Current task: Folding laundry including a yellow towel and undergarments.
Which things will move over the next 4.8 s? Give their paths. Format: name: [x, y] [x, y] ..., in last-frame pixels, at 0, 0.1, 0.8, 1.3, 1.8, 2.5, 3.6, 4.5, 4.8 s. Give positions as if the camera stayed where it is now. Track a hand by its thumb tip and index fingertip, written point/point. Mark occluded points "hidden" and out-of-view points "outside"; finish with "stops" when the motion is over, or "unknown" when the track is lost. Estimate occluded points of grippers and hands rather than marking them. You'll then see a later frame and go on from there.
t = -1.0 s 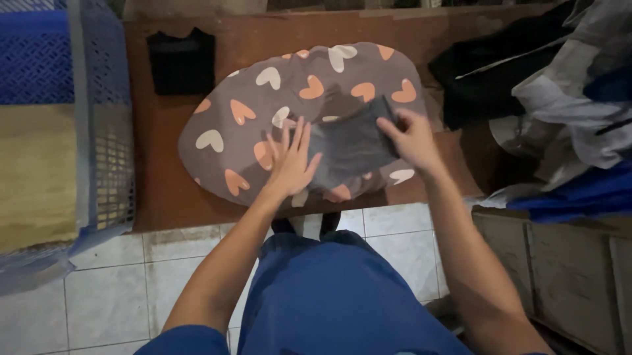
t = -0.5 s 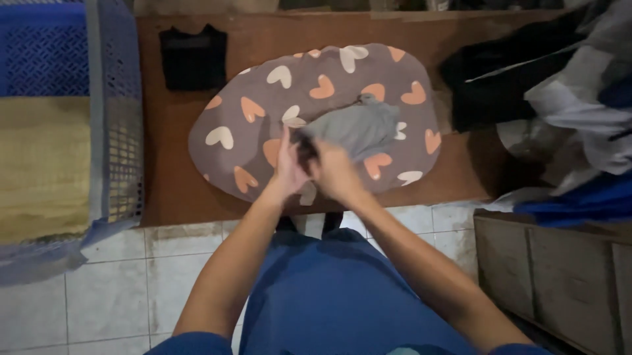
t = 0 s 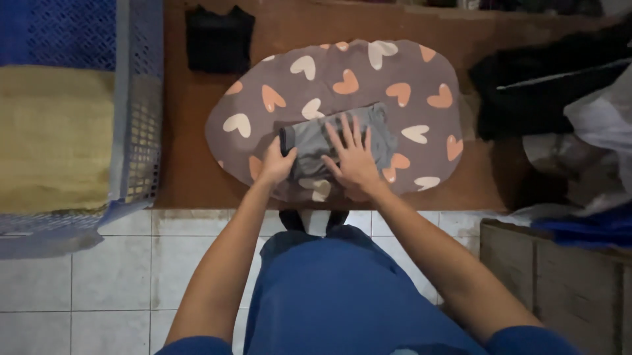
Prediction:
gray underwear with dark waistband: [334, 143] [328, 141] [326, 140] [323, 101] [338, 143] [356, 151] [331, 138] [319, 130] [316, 132]
left hand: [296, 148]/[289, 135] [291, 145]/[278, 135] [289, 150]/[271, 142] [294, 107]/[290, 80] [294, 118]/[291, 103] [372, 167]/[373, 133] [317, 143]/[305, 133] [320, 149]/[294, 138] [311, 149]/[299, 140]
right hand: [323, 158]/[330, 124] [322, 160]/[330, 127] [309, 170]/[313, 135] [322, 107]/[319, 102] [388, 136]/[383, 134] [400, 151]/[413, 149] [347, 146]/[349, 140] [321, 121]/[320, 95] [316, 121]/[310, 112]

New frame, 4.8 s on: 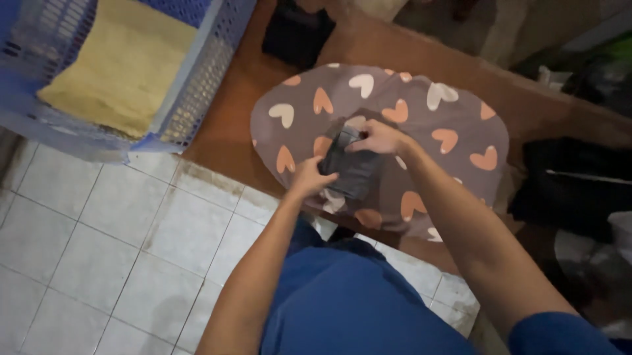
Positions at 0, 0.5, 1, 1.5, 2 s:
gray underwear with dark waistband: [348, 163] [303, 68] [290, 24] [291, 24] [287, 7]
left hand: [336, 177]/[328, 163] [283, 53]/[274, 38] [275, 5]/outside [277, 7]/outside [283, 12]/outside
right hand: [351, 153]/[349, 142] [321, 59]/[322, 49] [305, 9]/[315, 1] [305, 4]/outside [282, 19]/outside

